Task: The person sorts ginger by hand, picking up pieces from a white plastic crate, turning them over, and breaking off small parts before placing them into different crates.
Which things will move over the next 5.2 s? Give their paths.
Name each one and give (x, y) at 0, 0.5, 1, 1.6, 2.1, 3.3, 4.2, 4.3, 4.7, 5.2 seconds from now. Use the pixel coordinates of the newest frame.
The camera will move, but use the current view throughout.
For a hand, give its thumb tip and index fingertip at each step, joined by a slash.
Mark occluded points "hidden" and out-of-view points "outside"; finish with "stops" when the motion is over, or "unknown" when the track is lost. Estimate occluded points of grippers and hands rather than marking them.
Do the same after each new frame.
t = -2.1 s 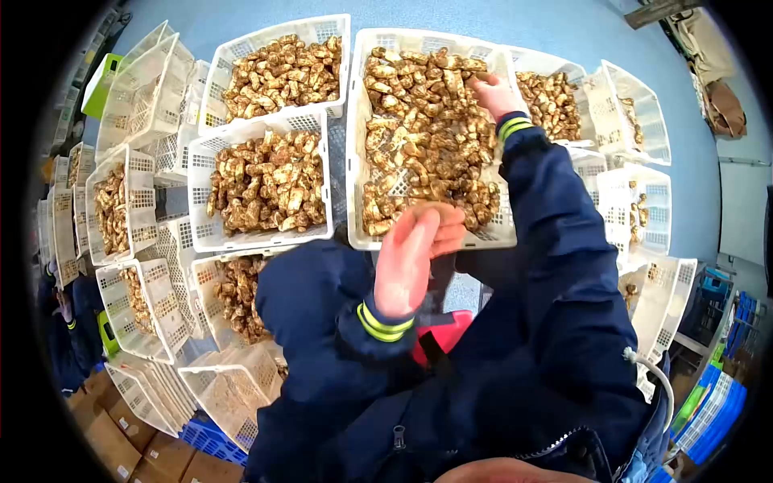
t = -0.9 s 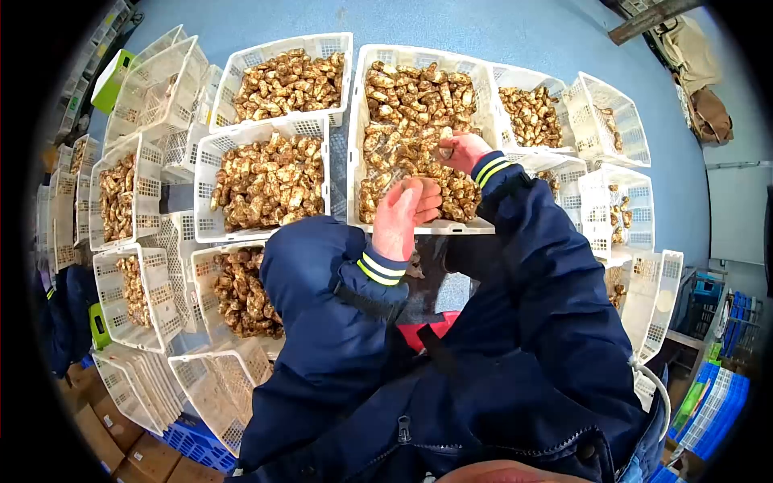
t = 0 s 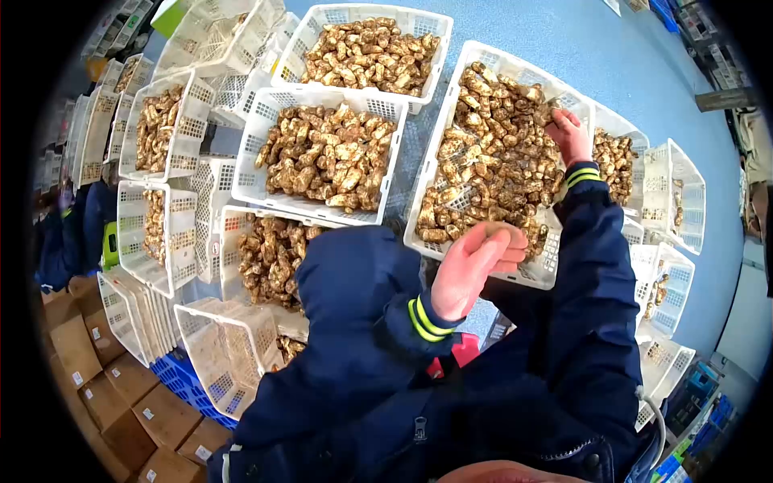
large thick ginger piece: (554, 116) (523, 152) (504, 198) (487, 216) (533, 207) (471, 215) (465, 218) (466, 221) (461, 213) (501, 218)
left hand: (501, 232)/(517, 234) (490, 228)/(505, 230) (466, 215)/(498, 217) (487, 228)/(485, 199) (482, 220)/(489, 206) (492, 236)/(491, 207) (465, 212)/(475, 192) (467, 211)/(475, 196) (479, 218)/(476, 201) (472, 209)/(488, 200)
right hand: (558, 110)/(557, 103) (554, 154)/(545, 133) (523, 217)/(513, 167) (503, 234)/(504, 199) (547, 217)/(546, 207) (493, 244)/(486, 239) (499, 242)/(506, 219) (494, 248)/(502, 221) (488, 253)/(500, 246) (497, 239)/(505, 188)

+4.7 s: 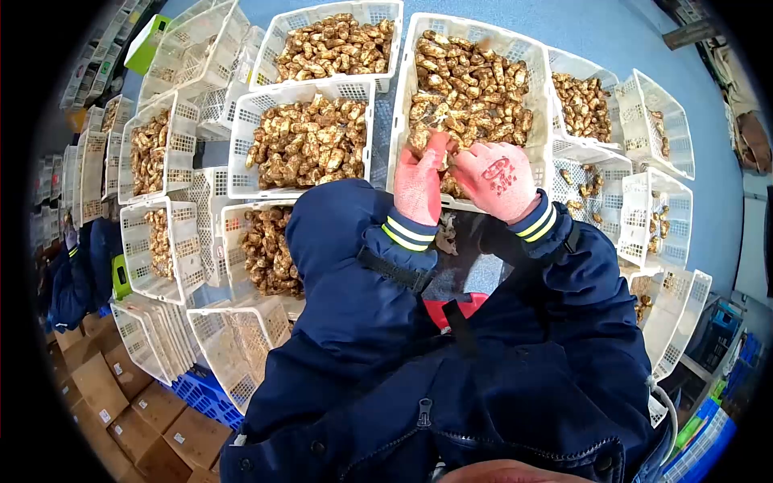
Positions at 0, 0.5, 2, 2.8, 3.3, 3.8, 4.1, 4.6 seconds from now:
large thick ginger piece: (424, 140) (461, 138) (473, 139) (472, 129) (475, 126) hidden hidden hidden
left hand: (440, 139)/(436, 128) (433, 135)/(449, 129) (437, 138)/(449, 135) (441, 139)/(454, 136) (441, 140)/(454, 136) (446, 140)/(461, 140) stops
right hand: (457, 171)/(467, 163) (462, 155)/(460, 112) (475, 139)/(468, 125) (478, 137)/(474, 115) (486, 129)/(475, 112) (477, 147)/(471, 143) stops

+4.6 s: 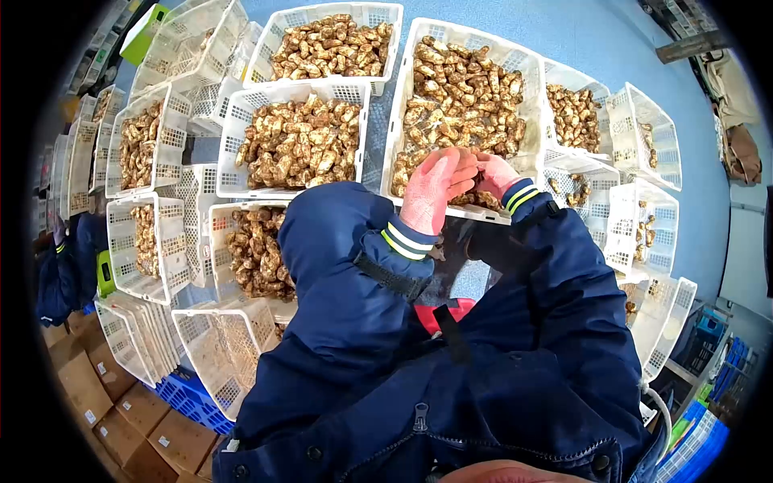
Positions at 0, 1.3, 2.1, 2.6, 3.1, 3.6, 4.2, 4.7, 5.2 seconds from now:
dark mottled ginger piece: hidden (413, 105) (453, 110) (473, 110) (480, 110) (466, 111) (467, 63) hidden hidden
right hand: (469, 157)/(460, 152) (414, 112)/(417, 106) (476, 101)/(452, 86) (491, 94)/(460, 84) (496, 95)/(464, 88) (487, 93)/(464, 87) (458, 62)/(463, 55) (468, 75)/(460, 66) (469, 91)/(457, 67)

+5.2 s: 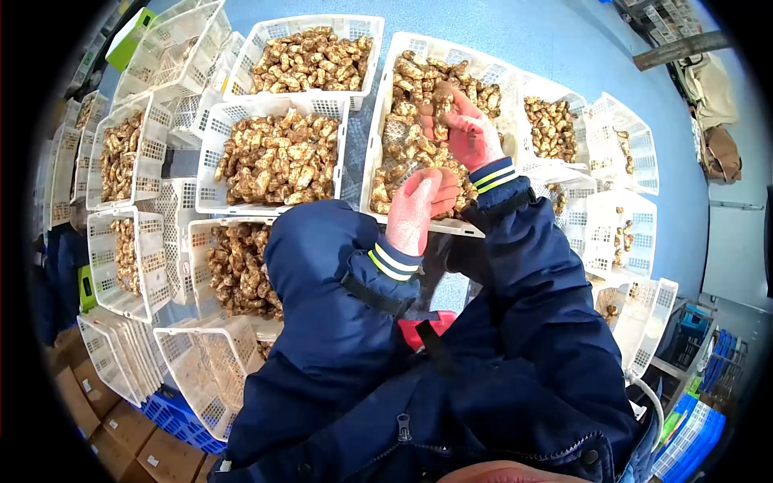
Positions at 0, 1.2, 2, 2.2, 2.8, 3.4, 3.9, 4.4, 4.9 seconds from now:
pale knobby ginger piece: hidden (410, 106) (439, 139) (444, 147) hidden hidden hidden hidden hidden
oblong tan ginger piece: hidden hidden hidden hidden hidden (413, 79) (474, 122) (470, 160) (450, 159)
left hand: (433, 169)/(447, 169) (430, 163)/(450, 163) (419, 163)/(435, 164) (428, 167)/(440, 170) (427, 166)/(445, 165) (427, 166)/(443, 165) (438, 167)/(454, 173) (450, 169)/(467, 183) (434, 169)/(448, 184)
right hand: (450, 108)/(438, 84) (422, 98)/(413, 86) (457, 154)/(438, 111) (459, 162)/(446, 118) (412, 58)/(418, 40) (418, 85)/(416, 71) (485, 116)/(468, 95) (474, 164)/(463, 133) (467, 163)/(450, 135)

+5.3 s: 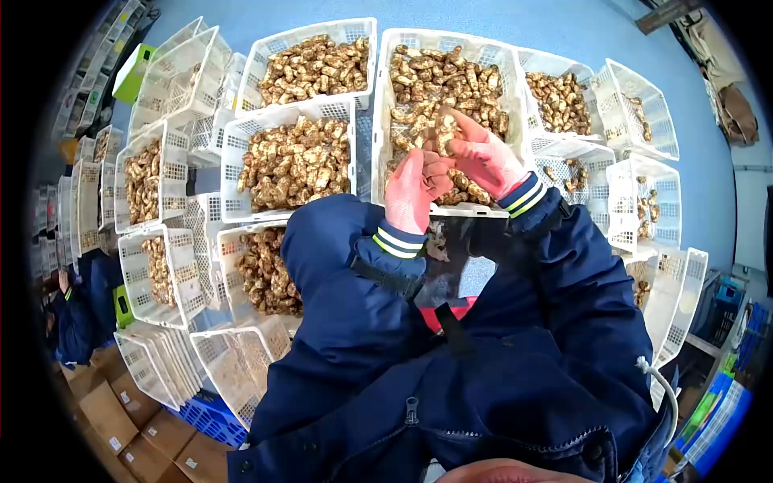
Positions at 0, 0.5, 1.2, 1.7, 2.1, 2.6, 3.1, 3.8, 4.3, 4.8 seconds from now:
small brown ginger piece: hidden hidden hidden hidden hidden (421, 126) (442, 109) hidden hidden hidden
small brown ginger piece: hidden hidden hidden hidden hidden hidden hidden (405, 132) (422, 139) hidden
left hand: (414, 149)/(434, 155) (419, 150)/(436, 155) (368, 145)/(388, 135) (340, 152)/(356, 133) (342, 151)/(361, 131) (358, 146)/(377, 135) (327, 153)/(345, 137) (325, 151)/(345, 132) (332, 151)/(354, 135) (322, 149)/(346, 131)
right hand: (463, 139)/(443, 110) (466, 137)/(451, 116) (465, 86)/(456, 82) (420, 142)/(414, 137) (414, 160)/(414, 158) (438, 118)/(428, 118) (439, 108)/(436, 106) (408, 123)/(400, 115) (438, 127)/(423, 120) (410, 89)/(410, 82)

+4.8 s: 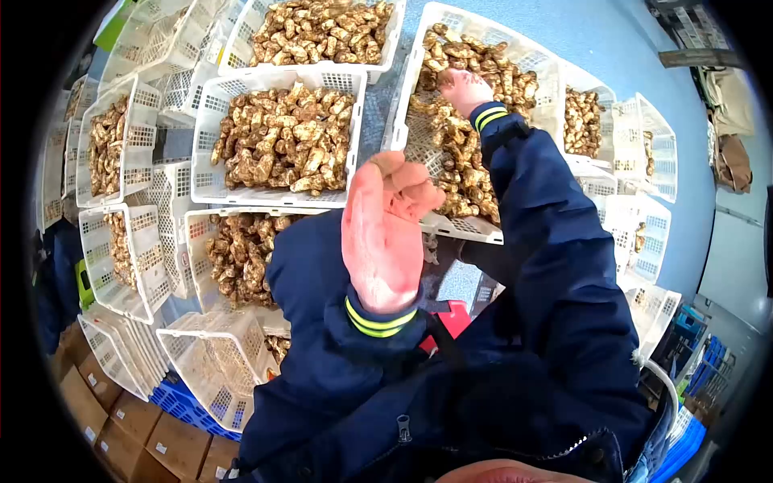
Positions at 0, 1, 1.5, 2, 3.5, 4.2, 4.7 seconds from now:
long mottled ginger piece: (444, 80) (492, 194) (499, 188) (507, 180) (485, 191) (504, 173) (533, 180)
left hand: (358, 179)/(394, 153) (465, 180)/(464, 165) (472, 172)/(490, 187) (478, 182)/(479, 171) (480, 189)/(474, 165) (476, 179)/(472, 158) (483, 186)/(480, 168)
right hand: (443, 81)/(444, 72) (525, 212)/(516, 168) (513, 200)/(502, 164) (531, 202)/(519, 155) (508, 204)/(511, 193) (519, 189)/(519, 149) (560, 181)/(548, 178)

